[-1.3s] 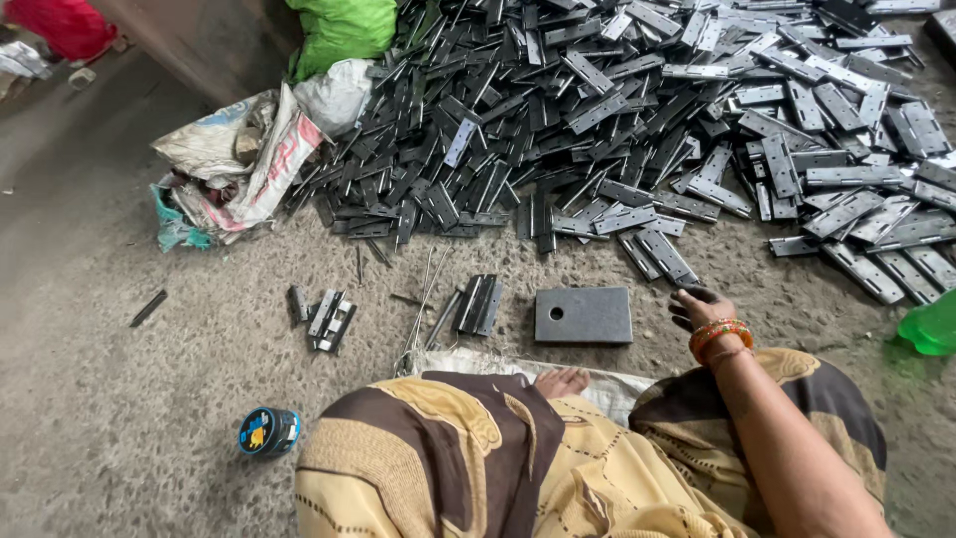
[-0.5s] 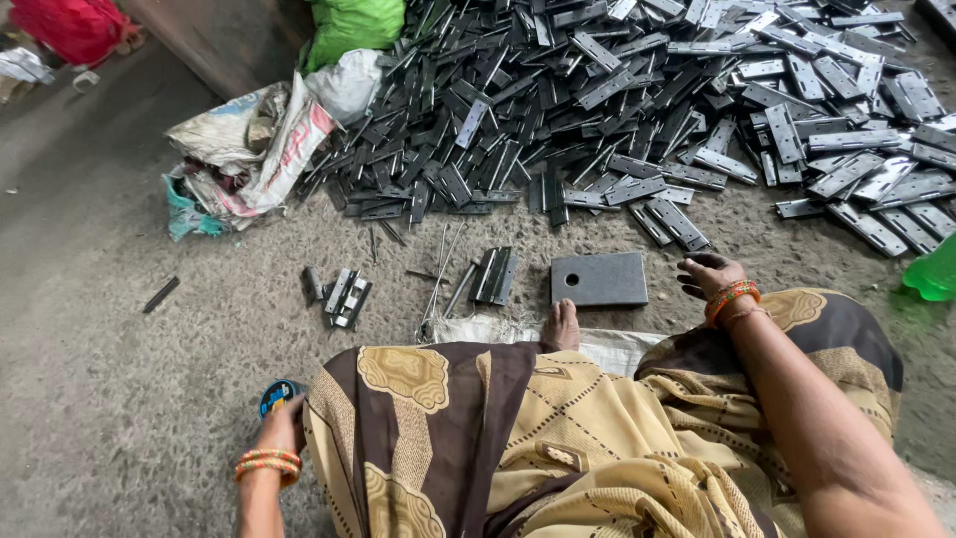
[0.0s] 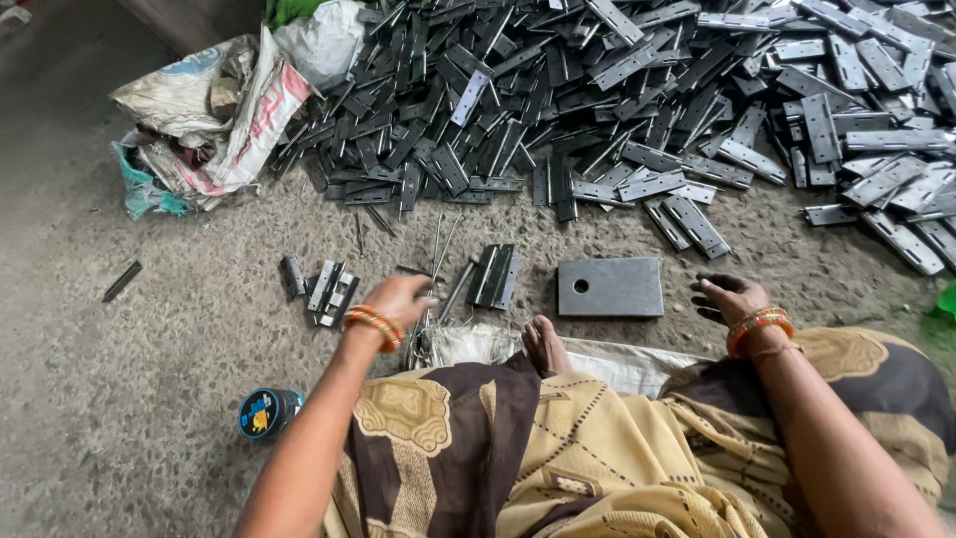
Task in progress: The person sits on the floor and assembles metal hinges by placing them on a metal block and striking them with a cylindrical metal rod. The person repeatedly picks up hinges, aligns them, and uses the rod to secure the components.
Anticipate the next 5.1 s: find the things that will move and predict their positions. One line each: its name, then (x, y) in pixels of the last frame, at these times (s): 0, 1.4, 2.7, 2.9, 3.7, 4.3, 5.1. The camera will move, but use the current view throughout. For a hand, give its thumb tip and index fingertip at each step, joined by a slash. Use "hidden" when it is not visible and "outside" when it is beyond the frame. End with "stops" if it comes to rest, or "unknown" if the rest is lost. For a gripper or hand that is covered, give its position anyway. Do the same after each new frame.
cylindrical metal rod with a head: (457, 288) (457, 288) (457, 288) (457, 288) (457, 288) (464, 275) (457, 148)
dark metal hinge: (541, 182) (536, 167) (622, 290) (623, 283) (591, 281) (592, 273) (583, 269)
left hand: (434, 301)/(427, 286) (547, 189)/(523, 182) (592, 298)/(589, 288) (488, 281)/(491, 276) (439, 301)/(449, 309) (448, 303)/(451, 306) (469, 211)/(465, 197)
right hand: (705, 281)/(699, 275) (625, 273)/(621, 272) (646, 276)/(650, 274) (645, 275)/(656, 265) (614, 282)/(617, 266) (616, 279)/(619, 263) (596, 277)/(600, 263)

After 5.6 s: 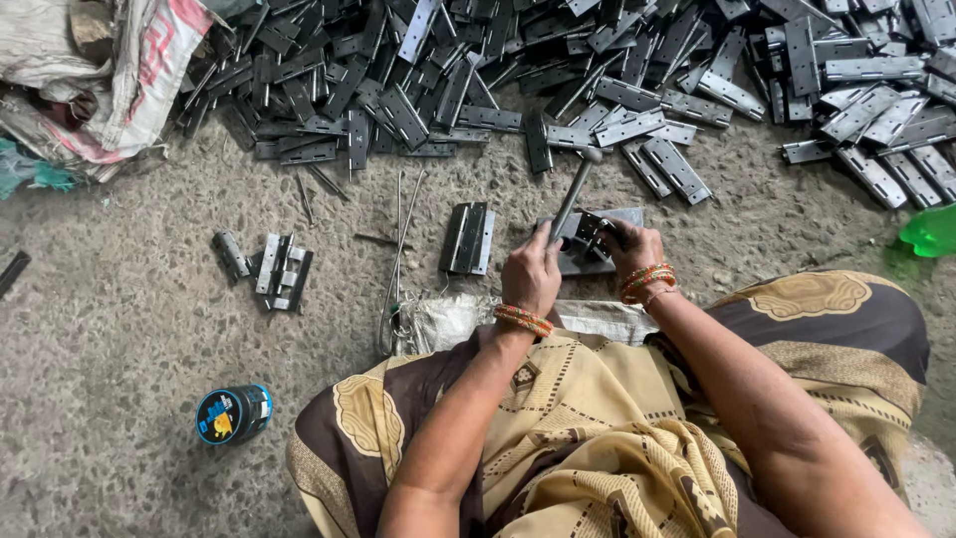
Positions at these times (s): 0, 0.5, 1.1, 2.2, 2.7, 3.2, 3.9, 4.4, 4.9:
cylindrical metal rod with a head: (569, 202) (574, 219) (421, 242) (422, 227) (415, 248) stops
dark metal hinge: (592, 235) (598, 230) (491, 245) (462, 233) stops
steel hinge with protruding pin: (538, 142) (538, 142) (538, 142) (542, 148) (568, 223) (577, 206) (587, 212) (620, 235) (631, 239)
left hand: (555, 234)/(551, 211) (568, 245)/(568, 237) (424, 269)/(424, 267) (434, 235)/(428, 231) (521, 242)/(528, 192) (572, 217)/(569, 211) (570, 241)/(561, 234) (616, 265)/(606, 252) (625, 276)/(612, 247)
right hand: (602, 228)/(604, 217) (612, 226)/(616, 213) (495, 227)/(498, 221) (553, 179)/(570, 188) (591, 213)/(593, 230) (655, 221)/(627, 236) (602, 235)/(594, 242) (629, 236)/(611, 241) (639, 239)/(628, 250)

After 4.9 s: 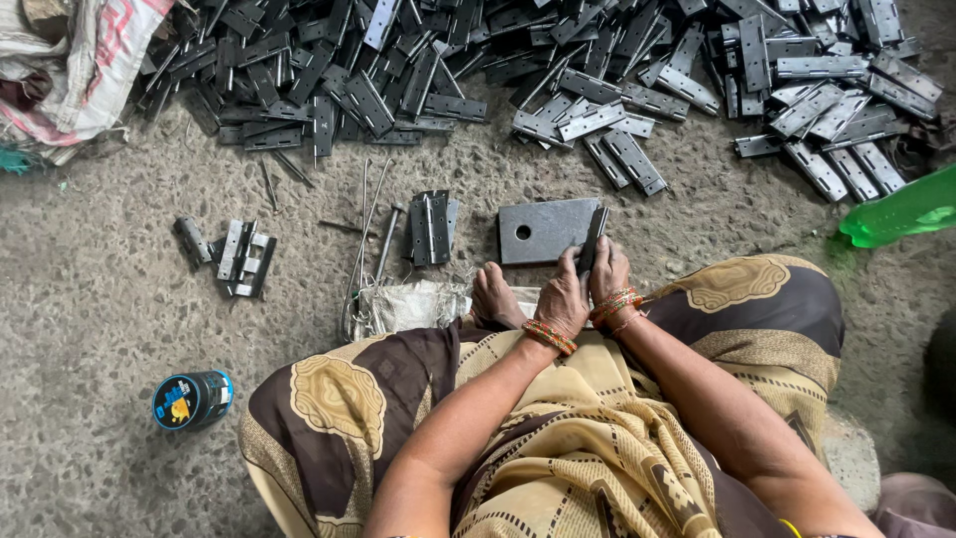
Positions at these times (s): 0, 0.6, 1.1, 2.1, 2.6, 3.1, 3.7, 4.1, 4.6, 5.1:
cylindrical metal rod with a head: (385, 245) (385, 245) (385, 245) (385, 245) (394, 244) (380, 228) (385, 226) (390, 193) (682, 94) (613, 170)
steel hinge with protruding pin: (590, 239) (568, 234) (548, 230) (626, 222) (613, 221) (601, 227) (614, 224) (610, 222) (604, 217) (608, 205)
left hand: (586, 274)/(574, 247) (562, 244)/(553, 241) (548, 252)/(539, 248) (385, 280)/(377, 276) (380, 278)/(372, 273) (371, 260)/(364, 259) (373, 258)/(367, 257) (379, 229)/(373, 228) (629, 143)/(630, 124) (565, 198)/(562, 197)
right hand: (600, 239)/(590, 249) (597, 240)/(581, 240) (598, 237)/(585, 237) (612, 227)/(636, 218) (596, 234)/(623, 218) (606, 231)/(611, 221) (617, 227)/(620, 218) (613, 227)/(617, 216) (604, 229)/(609, 221) (605, 223)/(611, 213)

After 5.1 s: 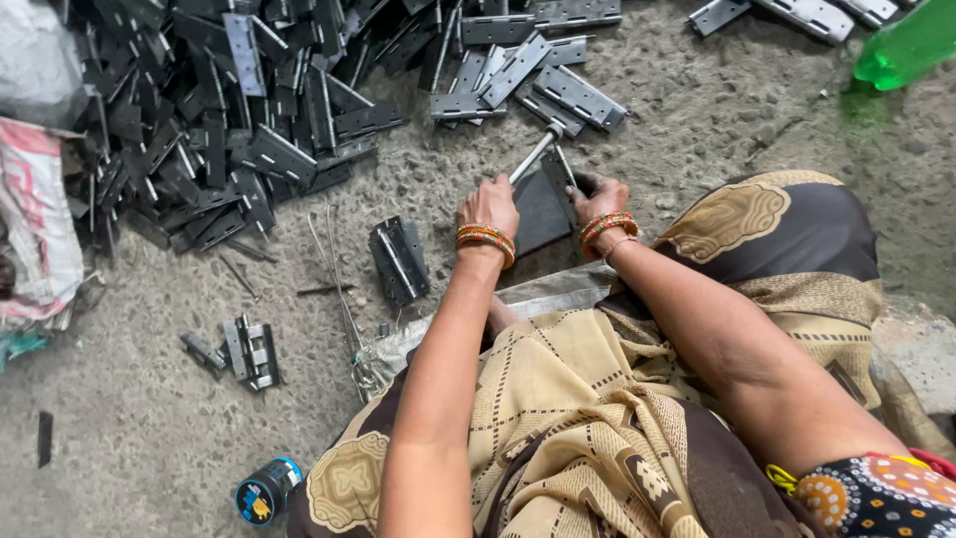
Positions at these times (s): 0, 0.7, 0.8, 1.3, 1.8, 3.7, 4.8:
cylindrical metal rod with a head: (530, 158) (435, 109) (432, 160) (477, 171) (511, 208) (506, 245) (482, 237)
steel hinge with protruding pin: (560, 179) (537, 190) (533, 188) (526, 197) (531, 192) hidden (536, 188)
left hand: (501, 198)/(501, 195) (451, 183)/(436, 163) (463, 197)/(454, 182) (484, 217)/(482, 224) (510, 234)/(503, 242) (505, 264)/(500, 265) (497, 249)/(491, 255)
right hand: (569, 193)/(574, 178) (547, 202)/(549, 185) (542, 203)/(550, 188) (541, 204)/(545, 193) (550, 206)/(551, 197) unknown

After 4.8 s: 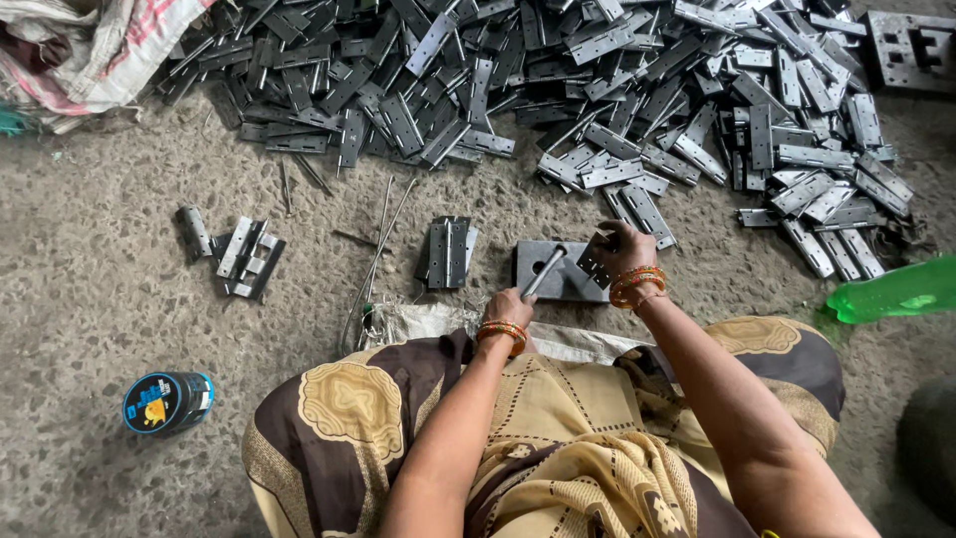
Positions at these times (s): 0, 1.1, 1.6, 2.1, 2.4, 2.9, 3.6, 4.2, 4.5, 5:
cylindrical metal rod with a head: (541, 275) (485, 187) (588, 223) (504, 267) (576, 245) (482, 220) (428, 225) (399, 259) stops
steel hinge with protruding pin: (597, 260) (588, 244) (588, 249) (586, 252) (588, 257) (586, 258) (602, 274) (609, 297) (608, 290) (588, 304)
left hand: (532, 295)/(521, 299) (598, 217)/(595, 192) (576, 249)/(571, 238) (577, 258)/(577, 230) (558, 270)/(553, 254) (570, 242)/(568, 207) (427, 250)/(423, 254) (460, 268)/(431, 250) (479, 279)/(445, 245) (448, 267)/(446, 266)
right hand: (597, 248)/(603, 226) (583, 250)/(587, 236) (584, 252)/(587, 239) (582, 257)/(583, 243) (581, 257)/(583, 244) (582, 264)/(582, 256) (612, 261)/(612, 262) (563, 296)/(568, 297) (490, 334)/(499, 320) (589, 286)/(592, 291)

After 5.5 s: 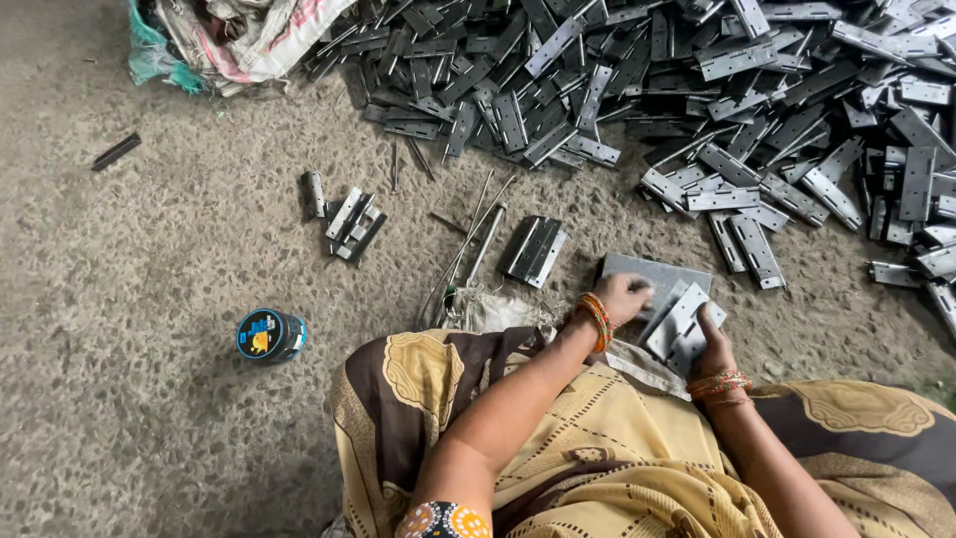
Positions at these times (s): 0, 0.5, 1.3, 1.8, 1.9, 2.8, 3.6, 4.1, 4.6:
dark metal hinge: (681, 326) (706, 319) outside hidden hidden hidden hidden hidden hidden
gray metal hinge: (533, 250) (533, 250) (538, 226) (534, 224) (546, 218) (712, 317) hidden hidden hidden
gray metal hinge: hidden hidden (579, 237) (579, 237) (579, 237) (540, 236) (718, 330) (705, 329) (702, 333)
left hand: (644, 289)/(645, 285) (573, 269)/(540, 226) (558, 253)/(547, 231) (539, 232)/(531, 230) (552, 226)/(548, 215) (558, 248)/(526, 225) (580, 272)/(557, 241) (569, 263)/(554, 228) (565, 259)/(542, 231)
right hand: (708, 307)/(692, 309) (719, 312)/(719, 309) unknown

